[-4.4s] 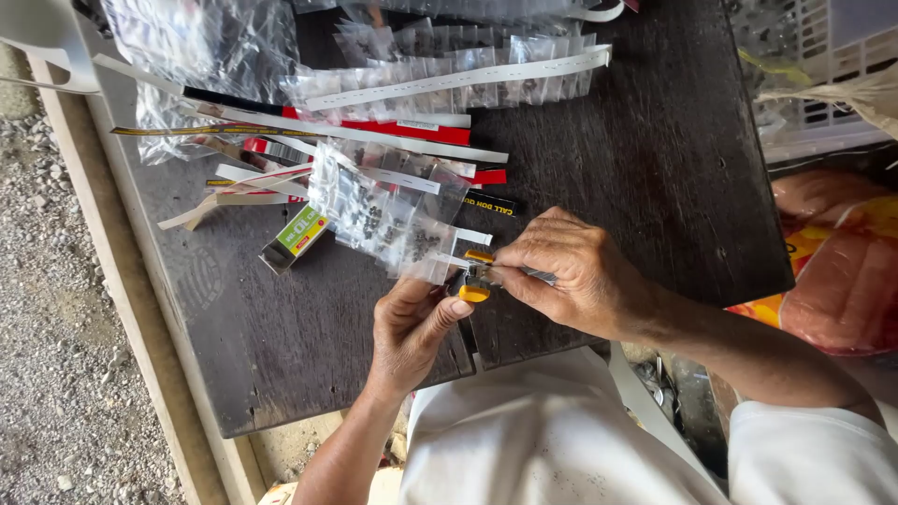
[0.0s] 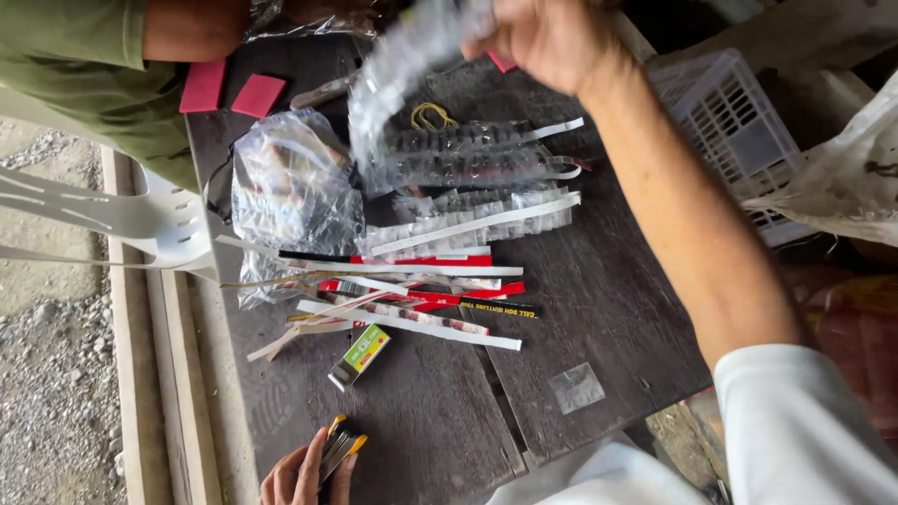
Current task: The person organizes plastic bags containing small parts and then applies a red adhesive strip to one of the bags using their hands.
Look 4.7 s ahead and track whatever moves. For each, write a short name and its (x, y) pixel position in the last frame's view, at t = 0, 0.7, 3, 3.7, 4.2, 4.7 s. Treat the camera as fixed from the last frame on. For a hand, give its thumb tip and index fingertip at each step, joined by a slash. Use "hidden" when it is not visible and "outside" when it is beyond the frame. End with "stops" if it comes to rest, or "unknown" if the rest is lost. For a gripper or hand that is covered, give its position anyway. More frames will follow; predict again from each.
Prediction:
yellow and grey stapler: (338, 446) (335, 442) (314, 455) stops
small empty clear bag: (575, 387) (575, 387) (575, 387) (584, 359) (586, 351) (572, 356)
left hand: (351, 448)/(324, 431) (351, 445)/(323, 426) (590, 399)/(579, 389) (590, 398)/(587, 375) (592, 388)/(587, 359) (560, 375)/(559, 357)

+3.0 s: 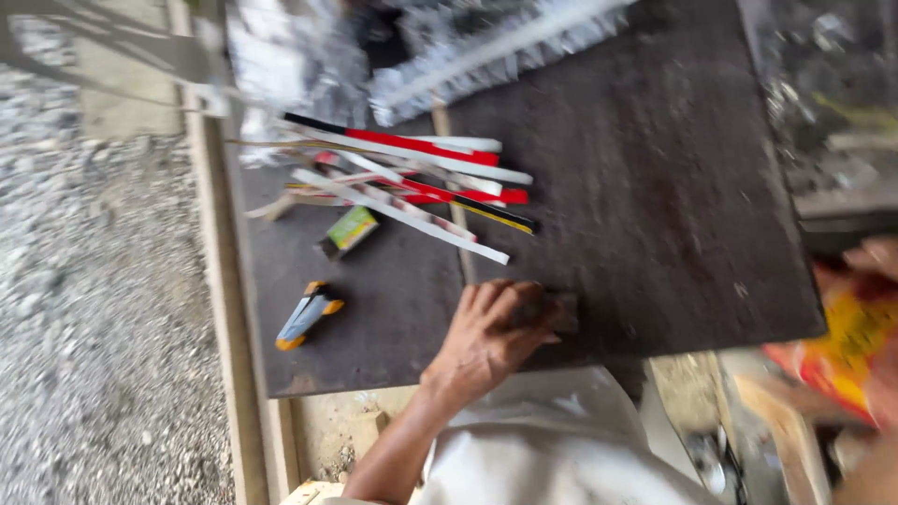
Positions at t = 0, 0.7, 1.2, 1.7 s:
small empty clear bag: (558, 311) (576, 290) (586, 282) (556, 284)
left hand: (559, 332)/(552, 319) (566, 330)/(572, 306) (571, 320)/(576, 291) (533, 301)/(538, 283)
right hand: (819, 230)/(834, 198) (581, 315)/(583, 288) (608, 292)/(594, 287) unknown

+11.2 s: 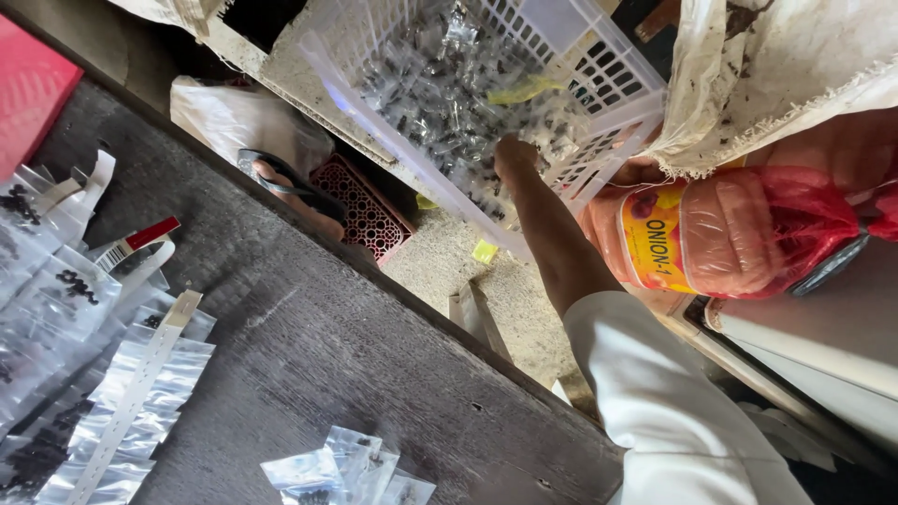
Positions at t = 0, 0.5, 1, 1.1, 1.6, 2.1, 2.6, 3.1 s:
bunch of small clear packets: hidden (511, 142) (506, 165) (488, 229) outside outside outside outside
small clear packet of black beads: (305, 480) (305, 480) (305, 480) (305, 480) (305, 480) (305, 480) outside outside
right hand: (501, 167)/(512, 149) (517, 126)/(508, 113) (504, 142)/(490, 120) (486, 206)/(473, 187) outside outside outside outside

